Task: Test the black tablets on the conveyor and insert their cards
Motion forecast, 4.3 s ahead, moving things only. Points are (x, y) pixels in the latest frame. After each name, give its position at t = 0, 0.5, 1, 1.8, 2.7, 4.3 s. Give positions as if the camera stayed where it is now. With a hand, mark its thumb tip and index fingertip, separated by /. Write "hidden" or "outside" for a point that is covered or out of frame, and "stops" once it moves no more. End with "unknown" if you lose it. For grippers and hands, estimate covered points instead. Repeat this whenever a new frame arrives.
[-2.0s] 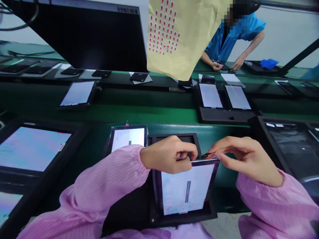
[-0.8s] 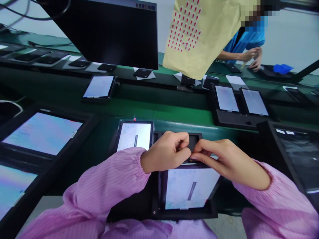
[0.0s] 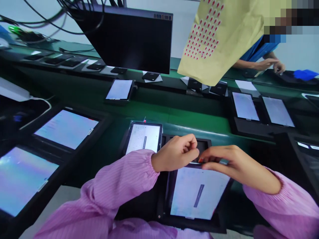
black tablet with lit screen: (197, 193) (191, 152) stops
small orange card: (200, 160) (189, 121) stops
left hand: (196, 151)/(191, 152) (177, 111)/(182, 114) (153, 155)/(158, 145) (141, 136)/(148, 129) (145, 159)/(139, 132) (168, 179)/(168, 152)
right hand: (206, 161)/(205, 158) (212, 138)/(215, 130) (188, 157)/(186, 145) (201, 137)/(200, 130) (162, 121)/(164, 120) (219, 135)/(220, 136)

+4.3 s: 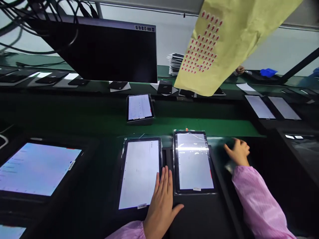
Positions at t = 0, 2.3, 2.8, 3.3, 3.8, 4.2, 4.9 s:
black tablet with lit screen: (194, 161) (194, 161) (194, 161) (187, 108) (199, 129) stops
black tablet with lit screen: (141, 173) (141, 173) (141, 173) (154, 107) (185, 114) stops
black foam tray: (177, 202) (177, 202) (171, 177) (174, 122) (191, 121) stops
black tablet with folio cover: (140, 108) (159, 106) hidden hidden hidden (167, 190) (171, 199)
left hand: (178, 200)/(174, 171) (153, 98)/(155, 100) unknown

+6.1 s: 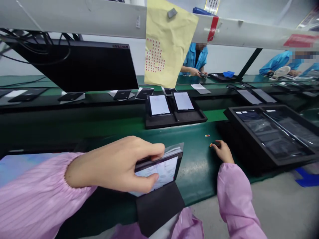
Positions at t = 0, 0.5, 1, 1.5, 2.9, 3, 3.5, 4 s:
black tablet with folio cover: (157, 174) (147, 174) (123, 194) (123, 188) (127, 181) (128, 180) (132, 180) (134, 171)
small orange card: (211, 145) (210, 135) (147, 182) (143, 168) hidden hidden (132, 161) hidden
left hand: (152, 172)/(146, 169) (137, 162)/(135, 162) (123, 191)/(123, 192) (123, 179)/(121, 180) (124, 168)/(121, 170) (124, 166)/(120, 168) (124, 165)/(120, 168) (112, 158)/(131, 146)
right hand: (211, 142)/(215, 143) (207, 134)/(209, 135) (148, 185)/(132, 187) (145, 168)/(139, 174) (129, 165)/(141, 169) (129, 164)/(141, 169) (133, 165)/(140, 166) (203, 137)/(204, 140)

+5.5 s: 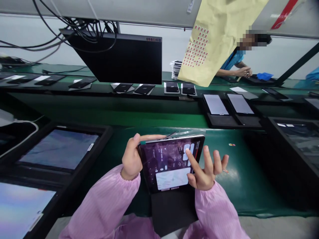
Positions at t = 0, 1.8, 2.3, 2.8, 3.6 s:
black tablet with folio cover: (170, 164) (184, 105) (186, 108) stops
black foam tray: (35, 180) (35, 180) (31, 188) (153, 187) (168, 188)
black tablet with lit screen: (17, 216) (17, 216) (0, 230) (125, 193) (145, 185)
black tablet with lit screen: (60, 149) (60, 149) (63, 151) (182, 178) (194, 186)
left hand: (142, 131)/(164, 138) (173, 123)/(158, 113) unknown

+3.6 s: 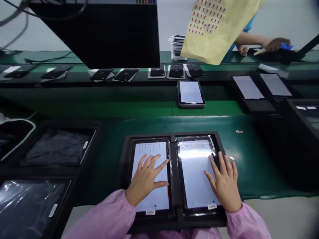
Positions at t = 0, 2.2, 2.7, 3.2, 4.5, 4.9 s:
black tablet with lit screen: (151, 176) (142, 185) (142, 183) (126, 184) (104, 184) (97, 183)
small orange card: (232, 158) (232, 158) (233, 156) (182, 150) (120, 153) (116, 155)
left hand: (168, 184)/(168, 161) (138, 152)/(141, 157) (137, 147)/(144, 154) (143, 154)/(141, 154) (127, 149)/(115, 156) (126, 149)/(112, 158)
right hand: (206, 170)/(212, 156) (248, 156)/(243, 157) (231, 158)/(233, 161) (195, 149)/(188, 140) (128, 147)/(135, 152) (125, 151)/(133, 157)

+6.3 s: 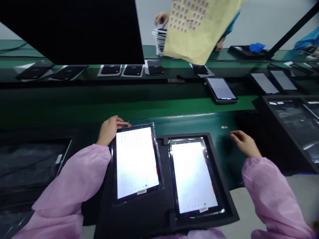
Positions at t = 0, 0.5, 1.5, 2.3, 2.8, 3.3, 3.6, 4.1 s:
black tablet with lit screen: (194, 177) (194, 177) (205, 184) (206, 186) (206, 185) (190, 151) (189, 158) (189, 158)
small red and white card: (224, 127) (226, 129) (232, 144) (215, 152) (205, 156) (177, 120) hidden hidden
left hand: (118, 115)/(122, 120) (186, 150)/(183, 144) (213, 157)/(214, 157) (199, 154)/(197, 155) (199, 146)/(197, 151) (165, 120)/(160, 110) (138, 194)/(113, 165) (129, 197)/(114, 173)
right hand: (230, 134)/(230, 135) (222, 126)/(228, 128) (237, 141)/(233, 146) (208, 155)/(211, 160) (213, 154)/(212, 155) unknown

